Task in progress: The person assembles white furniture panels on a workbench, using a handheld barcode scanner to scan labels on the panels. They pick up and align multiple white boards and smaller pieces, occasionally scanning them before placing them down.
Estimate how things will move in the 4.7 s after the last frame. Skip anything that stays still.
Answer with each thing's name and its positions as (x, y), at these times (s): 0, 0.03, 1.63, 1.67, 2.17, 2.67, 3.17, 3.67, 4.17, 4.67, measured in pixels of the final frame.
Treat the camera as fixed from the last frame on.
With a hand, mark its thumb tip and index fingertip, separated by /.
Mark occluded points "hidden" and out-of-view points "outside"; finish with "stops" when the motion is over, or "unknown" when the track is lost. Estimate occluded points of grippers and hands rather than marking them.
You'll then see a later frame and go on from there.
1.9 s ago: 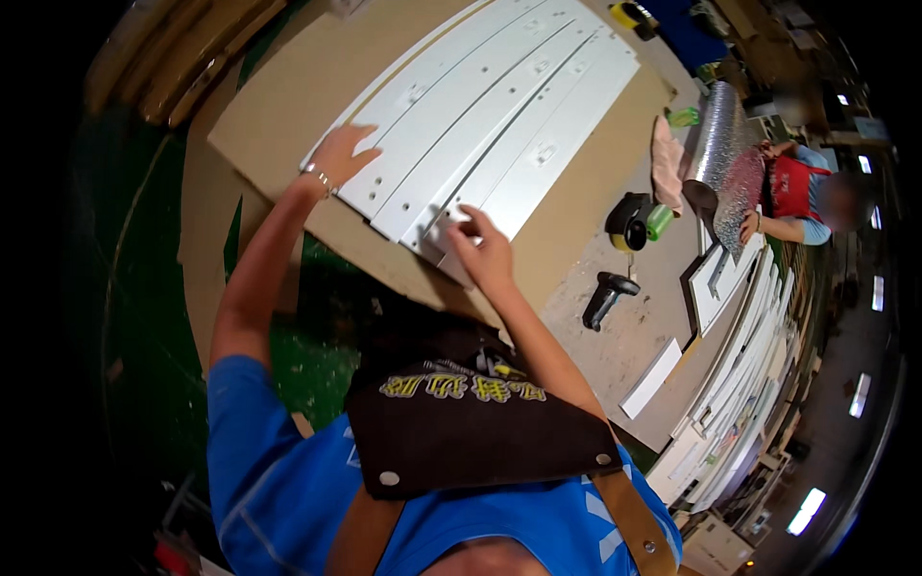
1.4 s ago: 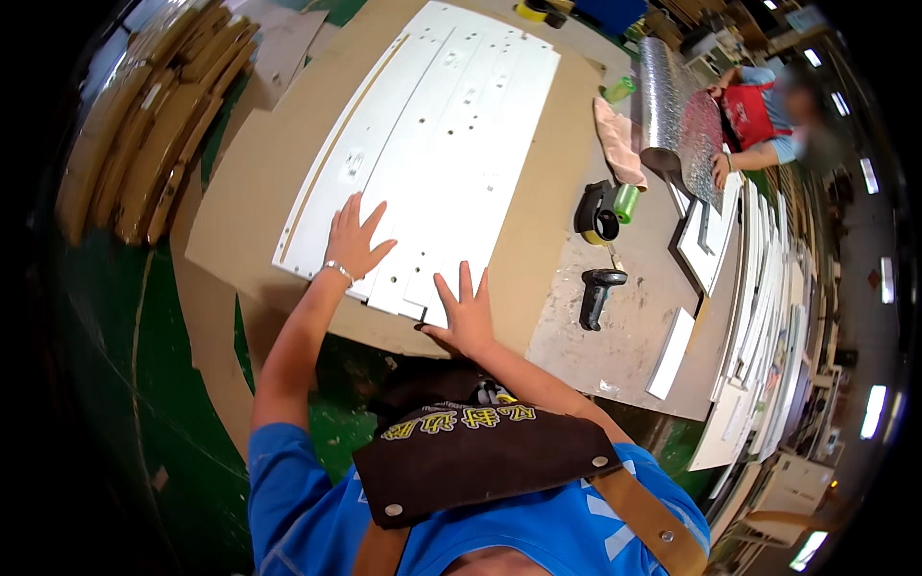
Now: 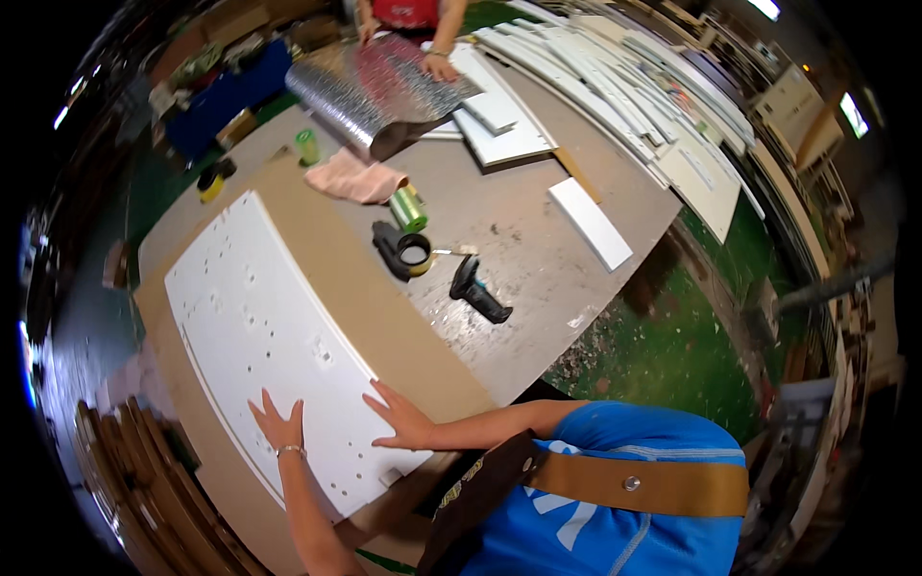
white slat with two labels: hidden hidden (637, 79) (641, 82) (671, 96) (668, 113) (608, 147) (286, 397) (227, 443) (236, 460)
left hand: (298, 404)/(259, 388) (297, 402)/(258, 386) (508, 266)/(492, 251) (514, 266)/(498, 252) (579, 258)/(567, 245) (578, 291)/(570, 276) (571, 282)/(552, 264) (355, 382)/(320, 379) (272, 457)/(261, 449) (300, 477)/(268, 482)
right hand: (375, 441)/(365, 393) (375, 440)/(365, 392) (655, 147)/(660, 132) (655, 149)/(660, 134) (648, 167)/(632, 166) (654, 165)/(643, 177) (621, 292)/(615, 277) (524, 401)/(508, 391) (514, 380)/(507, 375) (523, 374)/(518, 369)

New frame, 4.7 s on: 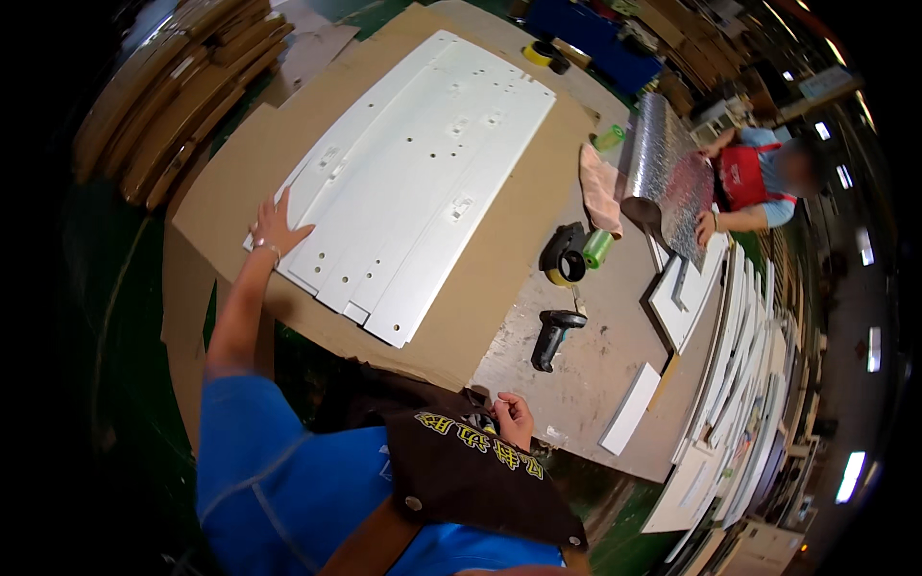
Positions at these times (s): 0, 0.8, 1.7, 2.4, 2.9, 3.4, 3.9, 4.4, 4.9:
white slat with two labels: (346, 141) hidden (425, 129) stops
long narrow white slat: (751, 406) (751, 406) (751, 406) (751, 406) (751, 406) (751, 406) (745, 390) (754, 412) (742, 448)
left hand: (307, 216)/(289, 183) (517, 316)/(526, 285) (574, 430)/(591, 411) (789, 519)/(812, 516) (781, 531)/(793, 532) (799, 535)/(810, 537) (701, 477)/(717, 466) (689, 476)/(702, 467) (682, 475)/(693, 470)
right hand: (499, 402)/(499, 396) (489, 442)/(494, 437) (552, 509)/(554, 504) (639, 497)/(640, 493) (690, 476)/(689, 475) (726, 434)/(732, 433) (718, 427)/(723, 428) (709, 459)/(717, 460) (681, 501)/(680, 500)

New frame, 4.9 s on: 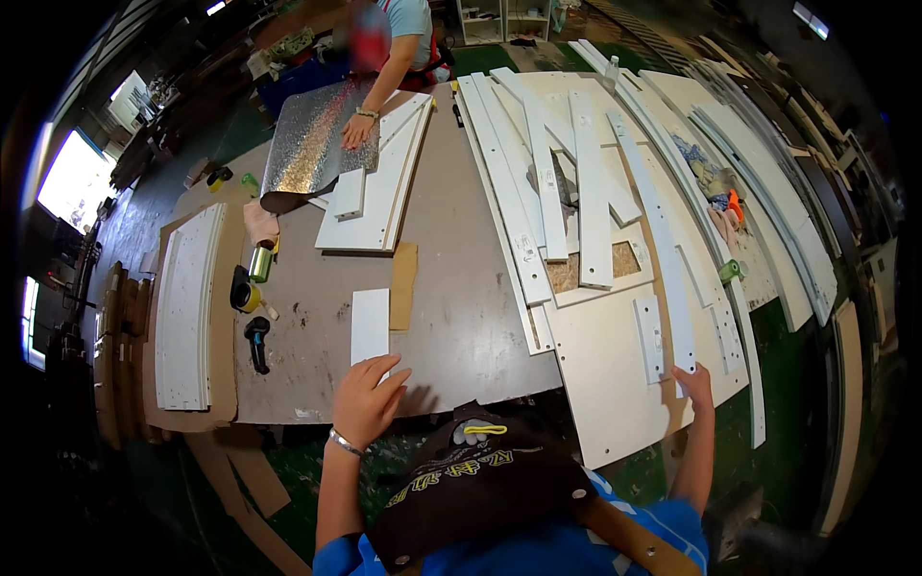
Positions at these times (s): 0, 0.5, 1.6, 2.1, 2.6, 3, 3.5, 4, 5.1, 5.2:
long narrow white slat: (660, 230) (547, 280) (168, 338) (244, 319) (549, 246) (612, 209) (626, 209) stops
narrow white drilled slat: (506, 187) (506, 187) (506, 187) (506, 187) (506, 187) (506, 187) (506, 187) (508, 171) (428, 252) (410, 263)
left hand: (399, 388)/(404, 372) (426, 439)/(434, 419) (225, 404)/(225, 389) (323, 409)/(332, 404) (339, 396)/(349, 381) (306, 393)/(309, 384) (322, 392)/(326, 383) (345, 386)/(349, 378) (341, 382)/(347, 370) (344, 375)/(352, 362)
right hand: (674, 370)/(679, 365) (567, 468)/(574, 453) (243, 421)/(252, 407) (363, 471)/(380, 456) (523, 396)/(549, 391) (604, 314)/(622, 300) (555, 243)/(562, 242) (524, 236)/(553, 232) (411, 346)/(408, 340) (383, 344)/(383, 337)

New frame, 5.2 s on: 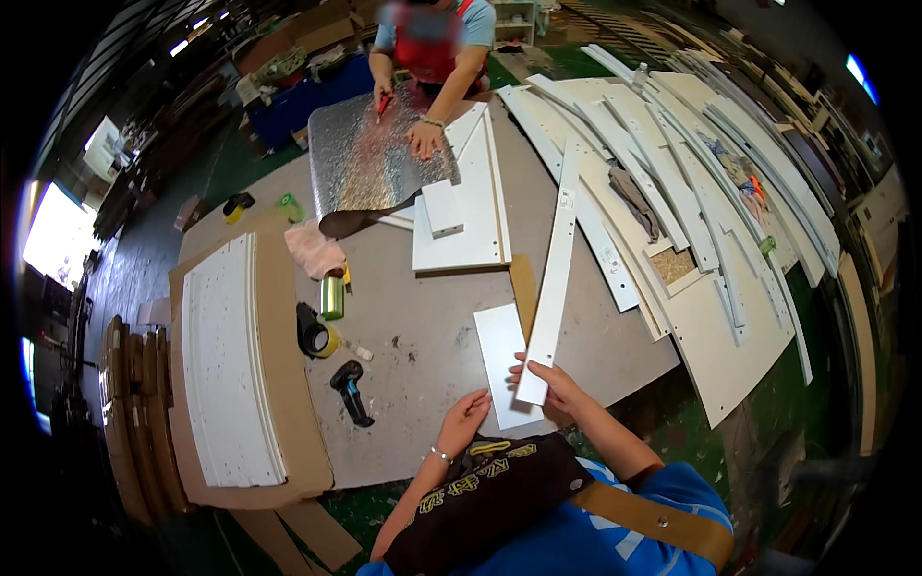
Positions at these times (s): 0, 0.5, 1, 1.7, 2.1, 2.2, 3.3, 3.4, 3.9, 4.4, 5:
narrow white drilled slat: (556, 274) (489, 342) (418, 381) (429, 396) (436, 393) (434, 397) (433, 421) (432, 421) (431, 422) (424, 440) (410, 469)
small scraper blade with taped handle: (359, 350) (359, 350) (359, 350) (359, 350) (360, 343) (369, 335) (465, 297) (463, 298) (451, 329) (413, 415) (368, 551)
left hand: (485, 405)/(485, 390) (417, 446)/(433, 446) (367, 493)/(380, 487) (391, 504)/(394, 500) (384, 524)/(368, 509) (380, 526)/(364, 510) (348, 567)/(350, 563) (350, 568)/(352, 566) (355, 569)/(358, 567) (358, 567)/(363, 567) (365, 557)/(373, 554)
right hand: (530, 362)/(516, 356) (470, 385)/(472, 397) (409, 440)/(408, 439) (407, 367)/(410, 365) (375, 347)/(382, 340) (383, 343)/(391, 337) (481, 300)/(468, 290) (480, 301)/(467, 291) (469, 332)/(453, 324) (437, 415)/(420, 407) (399, 548)/(378, 544)

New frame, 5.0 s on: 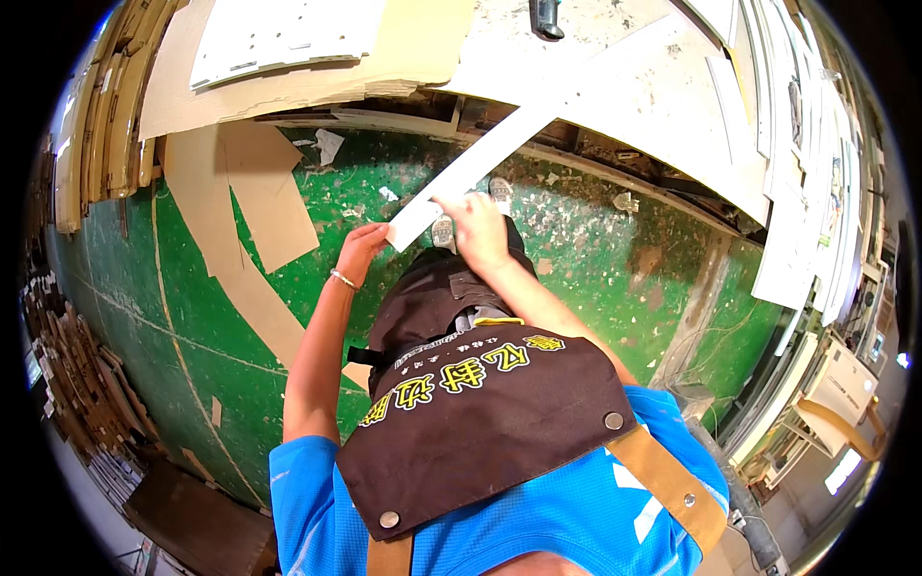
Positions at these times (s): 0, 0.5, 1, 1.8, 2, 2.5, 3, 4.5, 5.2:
black handheld barcode scanner: (545, 14) (545, 14) (545, 14) (545, 14) (545, 14) (545, 14) (545, 14) outside outside
white slat with two labels: (216, 35) (216, 35) (216, 35) (216, 35) hidden outside outside stops
narrow white drilled slat: (519, 127) (516, 135) (556, 114) outside outside stops
small scraper blade with taped handle: (436, 200) (584, 144) (673, 99) (673, 99) (673, 99) (673, 99) (673, 99) (673, 99) hidden
left hand: (382, 226)/(391, 226) (409, 214)/(411, 226) (399, 243)/(400, 259) (229, 75)/(241, 88) (222, 68)/(210, 70) (237, 53)/(212, 55) (234, 46)/(214, 45) (227, 84)/(205, 96) (288, 14)/(268, 7)
right hand: (464, 218)/(439, 201) (578, 160)/(585, 141) (573, 104)/(572, 107) (258, 33)/(267, 22) (270, 48)/(269, 40) (252, 91)/(237, 60) (344, 26)/outside outside outside

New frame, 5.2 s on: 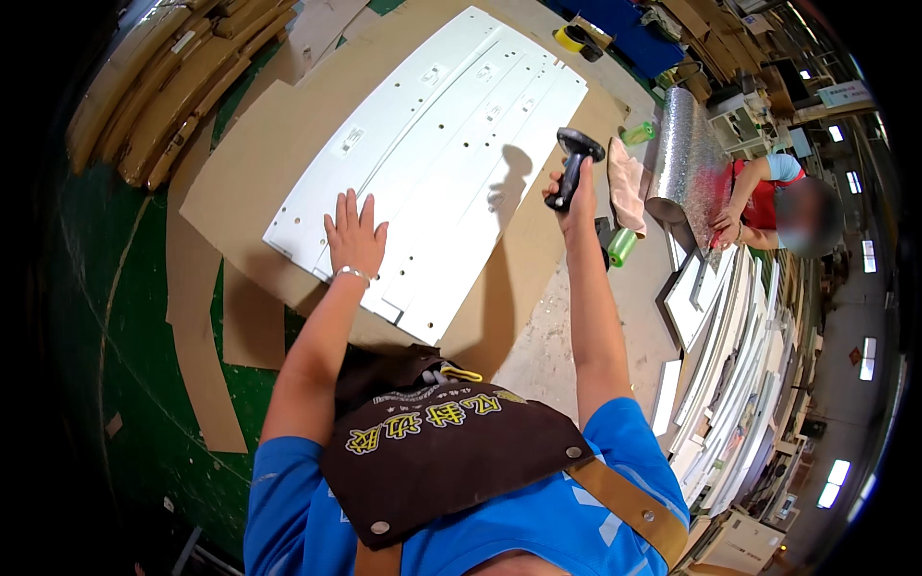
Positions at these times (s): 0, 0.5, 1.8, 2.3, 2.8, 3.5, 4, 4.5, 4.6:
black handheld barcode scanner: (573, 166) (555, 126) (521, 69) (501, 67) (470, 68) (395, 125) (555, 245) (550, 272) (550, 272)
right hand: (591, 161)/(564, 161) (568, 115)/(548, 125) (529, 54)/(515, 71) (510, 49)/(495, 67) (477, 51)/(464, 71) (399, 108)/(399, 142) (534, 248)/(561, 245) (431, 281)/(474, 271) (423, 282)/(471, 272)

